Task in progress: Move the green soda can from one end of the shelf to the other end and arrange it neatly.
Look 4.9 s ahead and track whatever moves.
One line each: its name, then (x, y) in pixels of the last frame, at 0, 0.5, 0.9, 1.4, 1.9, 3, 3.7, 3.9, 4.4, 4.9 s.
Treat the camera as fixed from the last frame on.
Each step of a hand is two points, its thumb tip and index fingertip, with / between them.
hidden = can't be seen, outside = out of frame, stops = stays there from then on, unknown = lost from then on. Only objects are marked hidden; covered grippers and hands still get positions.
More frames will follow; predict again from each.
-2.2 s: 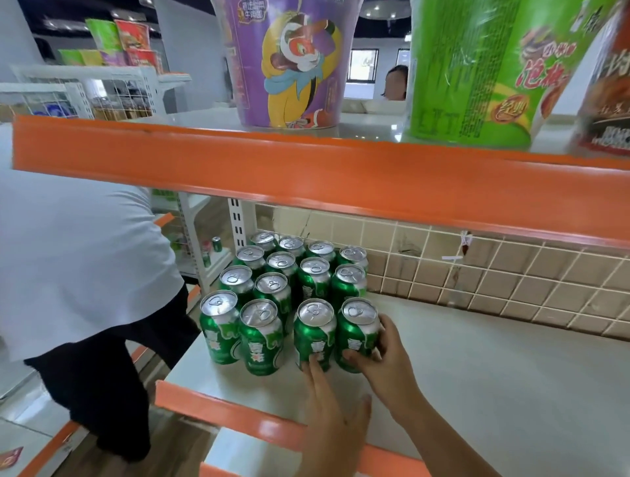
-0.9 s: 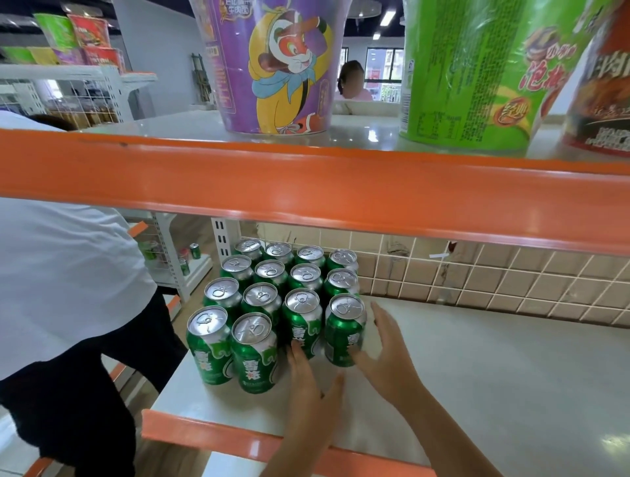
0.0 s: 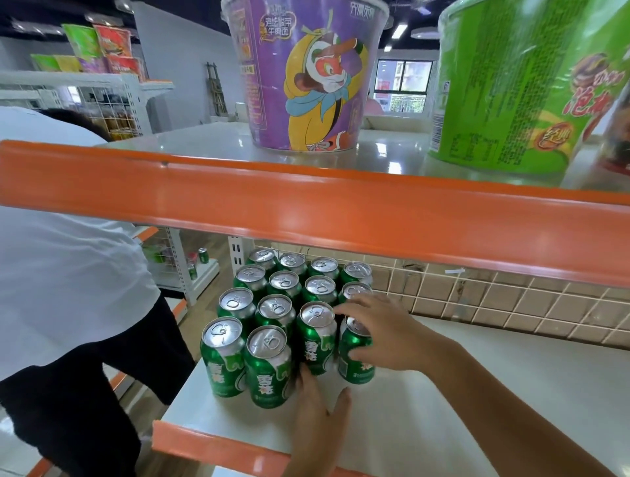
left hand: (352, 382)/(295, 352) (357, 392)/(301, 351) (397, 392)/(393, 366) outside outside outside outside outside outside outside
right hand: (345, 349)/(330, 301) (337, 348)/(339, 299) (381, 335)/(385, 304) outside outside outside outside outside outside outside

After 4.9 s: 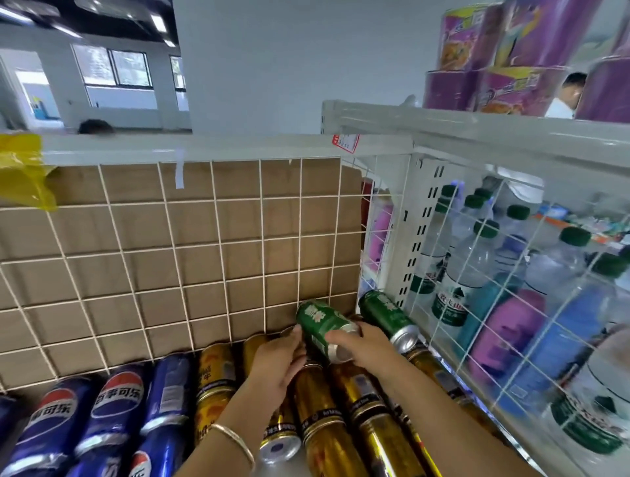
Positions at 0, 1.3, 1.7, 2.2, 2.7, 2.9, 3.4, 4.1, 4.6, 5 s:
green soda can: (327, 329) (327, 343) (329, 343) (305, 352) outside outside hidden hidden hidden hidden
green soda can: (388, 320) (387, 321) (379, 328) (350, 344) (218, 462) outside hidden hidden hidden hidden
left hand: (302, 327)/(306, 338) (334, 339)/(333, 335) (338, 339)/(332, 337) (303, 352)/(313, 344) outside/(166, 461) outside unknown
right hand: (321, 336)/(330, 330) (377, 319)/(386, 307) (358, 321)/(369, 323) (344, 325)/(338, 327) (209, 442)/(213, 414) outside unknown

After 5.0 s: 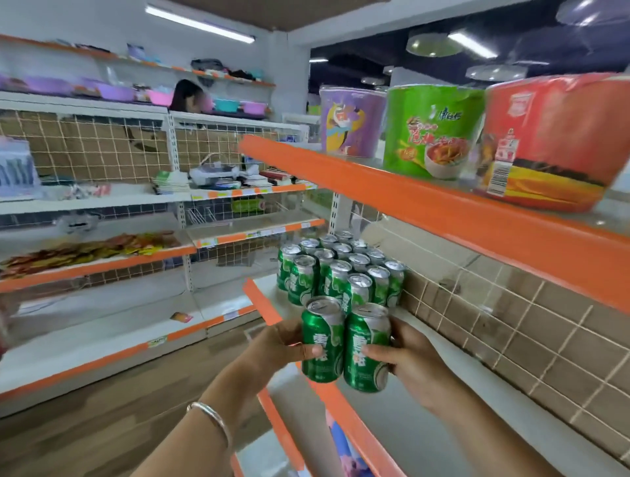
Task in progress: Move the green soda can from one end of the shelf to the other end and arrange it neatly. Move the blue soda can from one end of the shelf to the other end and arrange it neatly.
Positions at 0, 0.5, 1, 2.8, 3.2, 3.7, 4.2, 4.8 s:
green soda can: (323, 339) (314, 296) (317, 301) (313, 291) stops
green soda can: (367, 347) (335, 306) (343, 316) (333, 308) stops
left hand: (321, 353)/(325, 333) (309, 304)/(322, 287) (308, 318)/(314, 297) (380, 367)/(393, 345) outside/(537, 460) unknown
right hand: (363, 356)/(359, 322) (326, 315)/(346, 295) (329, 339)/(353, 321) (386, 368)/(404, 354) outside/(539, 466) unknown

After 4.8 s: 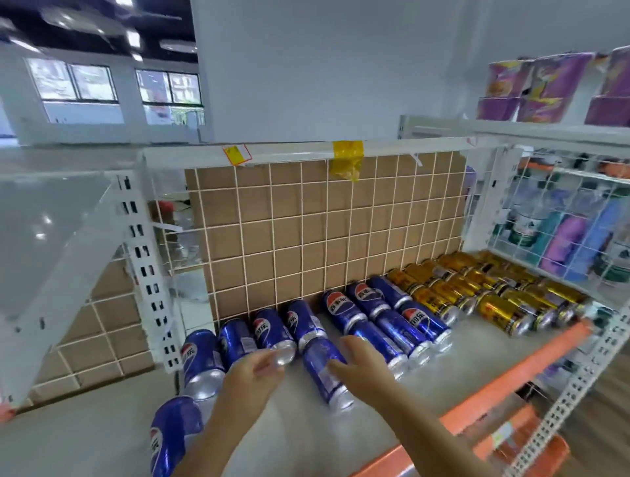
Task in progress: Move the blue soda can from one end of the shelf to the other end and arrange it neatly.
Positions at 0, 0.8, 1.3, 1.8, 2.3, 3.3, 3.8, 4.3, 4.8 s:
blue Pepsi can: (175, 435) (253, 432) (260, 425) (238, 452) outside hidden outside outside outside
blue Pepsi can: (328, 372) (300, 398) (302, 403) (292, 416) outside outside outside outside outside
left hand: (283, 369)/(280, 352) (276, 418)/(256, 439) (279, 415)/(263, 419) (258, 446)/(246, 405) outside unknown
right hand: (330, 361)/(335, 348) (284, 402)/(296, 376) (290, 399)/(290, 400) (270, 405)/(269, 393) outside outside outside outside outside

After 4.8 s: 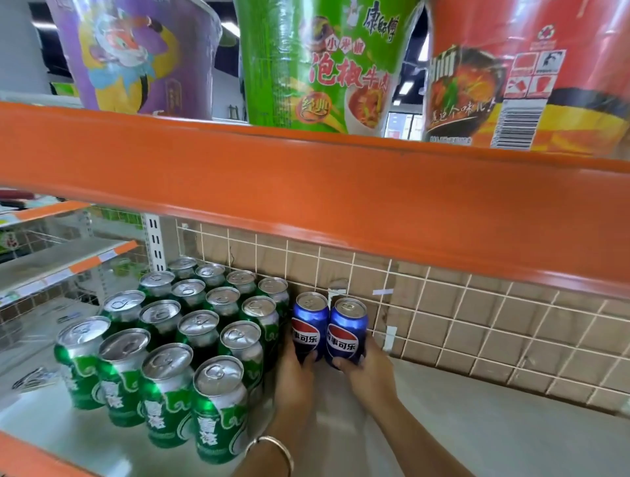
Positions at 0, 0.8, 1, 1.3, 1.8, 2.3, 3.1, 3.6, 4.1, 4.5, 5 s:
left hand: (315, 353)/(296, 323) (335, 360)/(292, 333) (337, 362)/(294, 333) (347, 382)/(312, 339) (462, 417)/(466, 399) outside outside outside outside outside outside
right hand: (334, 364)/(347, 333) (330, 353)/(346, 320) (330, 353)/(347, 318) (340, 353)/(343, 336) (462, 416)/(451, 410) outside outside outside outside outside outside

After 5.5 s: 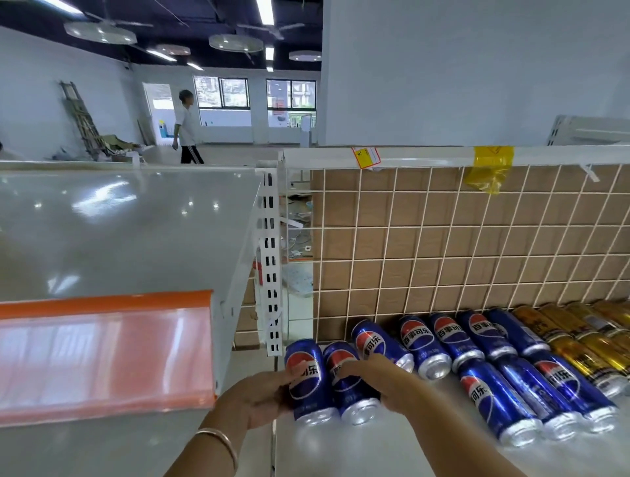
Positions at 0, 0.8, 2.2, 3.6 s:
blue Pepsi can: (308, 382) (245, 432) outside outside
blue Pepsi can: (349, 382) (301, 412) outside outside
left hand: (312, 376)/(315, 380) (249, 454)/(254, 414) outside outside
right hand: (333, 381)/(349, 370) (281, 428)/(299, 390) outside outside

